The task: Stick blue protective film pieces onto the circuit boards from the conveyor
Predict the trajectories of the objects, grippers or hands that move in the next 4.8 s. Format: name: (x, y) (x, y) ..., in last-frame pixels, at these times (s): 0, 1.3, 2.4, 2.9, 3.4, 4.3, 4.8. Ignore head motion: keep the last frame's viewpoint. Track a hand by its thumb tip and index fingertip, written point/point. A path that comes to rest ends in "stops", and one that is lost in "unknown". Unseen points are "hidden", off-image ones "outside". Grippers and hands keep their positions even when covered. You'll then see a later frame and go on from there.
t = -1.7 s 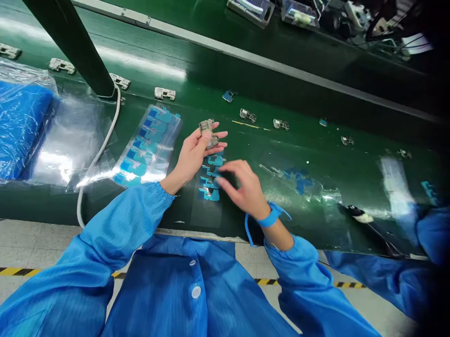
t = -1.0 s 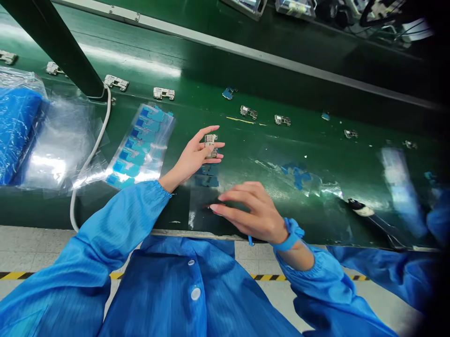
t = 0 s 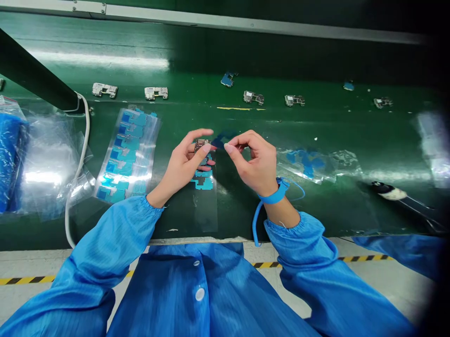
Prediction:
blue protective film piece: (222, 140) (208, 155) stops
left hand: (213, 144)/(211, 138) (203, 137)/(216, 140) stops
right hand: (226, 144)/(229, 151) (209, 163)/(216, 165) stops

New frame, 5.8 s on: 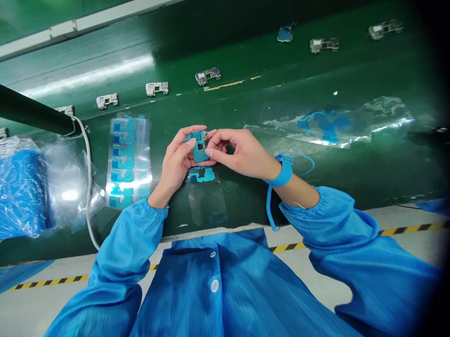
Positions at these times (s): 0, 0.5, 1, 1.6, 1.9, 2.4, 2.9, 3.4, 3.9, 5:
small silver circuit board: (199, 146) (199, 146) (199, 146) (194, 141) (191, 138) (186, 139) (193, 146) (192, 148) (199, 38) hidden
blue protective film piece: (199, 146) (199, 146) (199, 146) (194, 141) (191, 138) (186, 139) (193, 146) (192, 148) (199, 38) hidden
left hand: (198, 137)/(203, 130) (199, 139)/(203, 130) (200, 140)/(204, 129) (197, 140)/(195, 118) (209, 150)/(196, 123) (194, 134)/(190, 123) (193, 133)/(192, 129) (195, 134)/(195, 131) (175, 127)/(175, 118) (183, 131)/(188, 123)
right hand: (204, 155)/(214, 157) (206, 154)/(212, 157) (207, 153)/(212, 157) (213, 131)/(217, 136) (210, 135)/(214, 139) (197, 151)/(203, 155) (198, 155)/(206, 161) (197, 156)/(207, 162) (199, 52)/(209, 62) unknown

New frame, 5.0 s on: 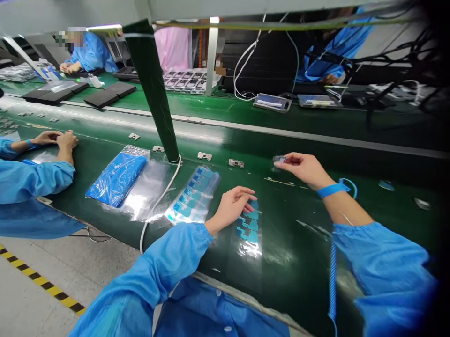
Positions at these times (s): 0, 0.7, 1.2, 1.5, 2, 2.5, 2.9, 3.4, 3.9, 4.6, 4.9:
small silver circuit board: hidden (248, 200) (253, 202) (269, 198) (283, 198) (286, 201) (283, 202) (282, 210) (276, 214) stops
blue protective film piece: (250, 223) (250, 223) (250, 230) (275, 202) (267, 207) (273, 205) (270, 208) (262, 212) stops
left hand: (250, 196)/(252, 192) (248, 196)/(250, 193) (252, 201)/(254, 197) (262, 200)/(255, 188) (267, 208)/(256, 191) (256, 197)/(256, 188) (263, 202)/(258, 196) (260, 199)/(265, 202) stops

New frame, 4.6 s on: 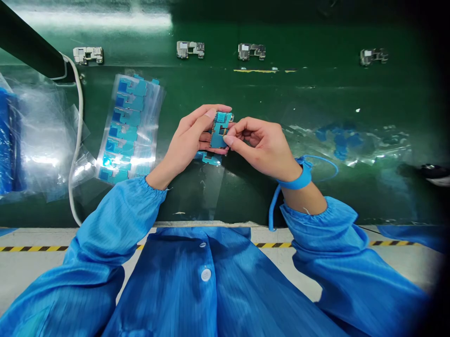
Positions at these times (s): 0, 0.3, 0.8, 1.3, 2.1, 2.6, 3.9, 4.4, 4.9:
small silver circuit board: (221, 130) (222, 130) (223, 130) (223, 131) (224, 130) (211, 118) (217, 124) (211, 119) (217, 122)
blue protective film piece: (221, 130) (221, 130) (222, 130) (222, 131) (222, 131) (229, 118) (238, 114) (225, 123) (221, 128)
left hand: (216, 109)/(230, 112) (215, 105)/(230, 112) (217, 105)/(232, 112) (218, 106)/(232, 114) (227, 116)/(231, 113) (221, 105)/(215, 97) (221, 109)/(219, 93) (222, 109)/(215, 98) (221, 110)/(230, 103)
right hand: (220, 141)/(229, 143) (220, 142)/(230, 143) (219, 142)/(231, 143) (219, 144)/(231, 144) (223, 141)/(231, 145) (233, 124)/(236, 134) (239, 121)/(240, 130) (228, 131)/(230, 138) (227, 139)/(226, 141)

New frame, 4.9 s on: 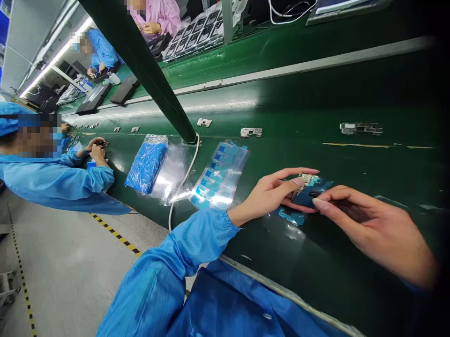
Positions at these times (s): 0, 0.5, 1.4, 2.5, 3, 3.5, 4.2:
small silver circuit board: (305, 187) (309, 191) (313, 195) stops
left hand: (312, 180)/(322, 174) (313, 180)/(324, 177) (313, 179)/(327, 179) (309, 177)/(325, 177) (308, 176)/(325, 177) (307, 178)/(328, 179) (324, 194)/(326, 178)
right hand: (318, 205)/(315, 206) (315, 203)/(319, 206) (317, 206)/(323, 212) (314, 207)/(324, 212) (312, 207)/(324, 212) (311, 207)/(326, 213) (313, 207)/(328, 214)

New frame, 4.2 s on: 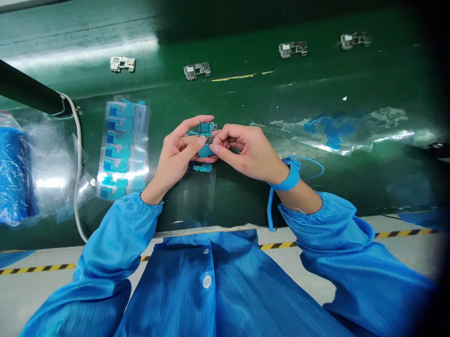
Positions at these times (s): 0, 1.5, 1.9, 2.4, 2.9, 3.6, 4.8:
small silver circuit board: (206, 139) (201, 134) (205, 134) (206, 134) (207, 132) (204, 135) (202, 131)
blue protective film piece: (206, 139) (201, 134) (205, 134) (206, 134) (207, 132) (204, 135) (202, 131)
left hand: (208, 136)/(211, 118) (188, 122)/(201, 112) (198, 143)/(202, 107) (204, 147)/(203, 106) (207, 149)/(202, 108) (205, 134)/(197, 109) (201, 126)/(200, 107)
right hand: (207, 151)/(219, 153) (209, 141)/(212, 149) (212, 139)/(216, 151) (214, 138)/(215, 149) (214, 136)/(218, 149) (202, 150)/(205, 137) (210, 134)/(214, 126)

